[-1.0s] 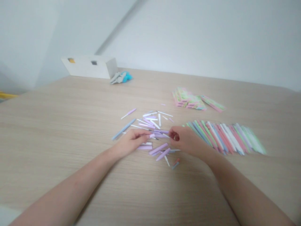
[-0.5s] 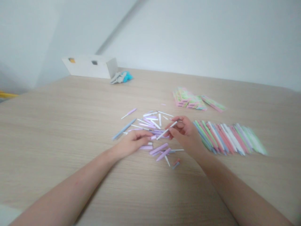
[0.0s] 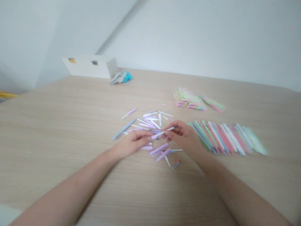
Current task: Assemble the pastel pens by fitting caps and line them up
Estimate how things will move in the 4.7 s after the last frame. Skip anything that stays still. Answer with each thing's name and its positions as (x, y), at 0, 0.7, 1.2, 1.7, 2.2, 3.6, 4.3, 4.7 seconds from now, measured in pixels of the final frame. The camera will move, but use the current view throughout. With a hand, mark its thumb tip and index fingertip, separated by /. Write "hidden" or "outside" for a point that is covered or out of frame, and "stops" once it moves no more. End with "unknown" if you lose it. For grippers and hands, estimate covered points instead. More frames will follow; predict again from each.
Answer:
white pen refill: (165, 131) (159, 138) (160, 137) (157, 129) hidden (156, 130) (158, 134) (158, 134)
lilac pen front section: (153, 137) (152, 139) (152, 139) (150, 131) (141, 120) (149, 133) (151, 135) (151, 136)
left hand: (153, 139)/(156, 139) (154, 141)/(157, 140) (153, 140)/(156, 140) (150, 133)/(153, 133) (140, 121)/(143, 123) (149, 134)/(152, 133) (149, 137)/(152, 137) (150, 138)/(152, 138)
right hand: (165, 132)/(168, 130) (161, 138)/(160, 134) (164, 135)/(165, 136) (168, 127)/(165, 130) (151, 120)/(151, 122) (172, 131)/(175, 129) (175, 130)/(176, 127) (175, 130)/(176, 128)

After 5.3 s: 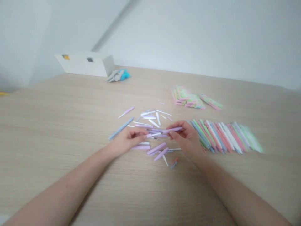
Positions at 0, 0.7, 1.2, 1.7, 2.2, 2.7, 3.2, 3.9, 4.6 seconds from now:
lilac pen front section: (149, 136) (149, 139) (149, 139) (149, 141) (147, 142) (148, 139) stops
lilac pen barrel: (173, 130) (164, 137) (164, 137) (163, 139) (160, 141) (162, 138) (160, 139) (161, 137) (161, 137)
left hand: (148, 137)/(150, 138) (150, 141)/(153, 141) (150, 142)/(153, 140) (150, 143)/(154, 141) (151, 143)/(156, 142) (150, 141)/(154, 139) (150, 142)/(154, 139) (148, 140)/(152, 138) (149, 140)/(152, 137)
right hand: (169, 132)/(171, 128) (161, 141)/(160, 137) (162, 141)/(161, 137) (160, 140)/(160, 140) (161, 138)/(162, 145) (161, 143)/(162, 137) (161, 136)/(164, 148) (163, 138)/(163, 138) (163, 141)/(163, 135)

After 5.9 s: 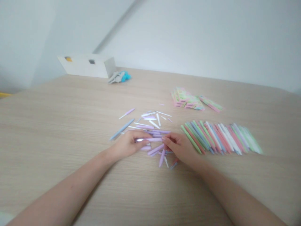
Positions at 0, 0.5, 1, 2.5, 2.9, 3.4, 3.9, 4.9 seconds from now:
lilac pen front section: (148, 139) (148, 139) (147, 140) (147, 141) (175, 118) (186, 132) (185, 132) (185, 129)
lilac pen barrel: (160, 139) (161, 139) (160, 140) (160, 144) (184, 128) (195, 146) (196, 146) (193, 137)
left hand: (149, 142)/(154, 139) (149, 141)/(153, 139) (150, 142)/(156, 141) (150, 144)/(153, 133) (141, 132)/(146, 125) (138, 134)/(147, 129) (138, 135)/(148, 132) (138, 136)/(147, 133)
right hand: (163, 138)/(165, 146) (163, 142)/(161, 138) (162, 140)/(163, 147) (162, 146)/(160, 145) (186, 130)/(187, 134) (197, 146)/(198, 151) (198, 146)/(199, 148) (197, 141)/(194, 137)

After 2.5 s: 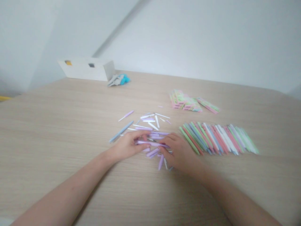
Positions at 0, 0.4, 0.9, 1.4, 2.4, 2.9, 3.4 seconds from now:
lilac pen front section: (146, 143) (173, 120) (184, 133) (183, 133) (183, 130) stops
lilac pen barrel: (159, 145) (181, 129) (193, 147) (193, 147) (191, 138) (190, 140) hidden
left hand: (149, 146)/(152, 134) (140, 134)/(144, 127) (137, 136)/(146, 131) (137, 136)/(146, 134) (137, 138)/(146, 135) stops
right hand: (161, 147)/(159, 147) (184, 131)/(185, 135) (194, 147)/(196, 152) (196, 147)/(197, 149) (195, 142)/(192, 138) (189, 141)/(193, 140) (189, 143)/(187, 142)

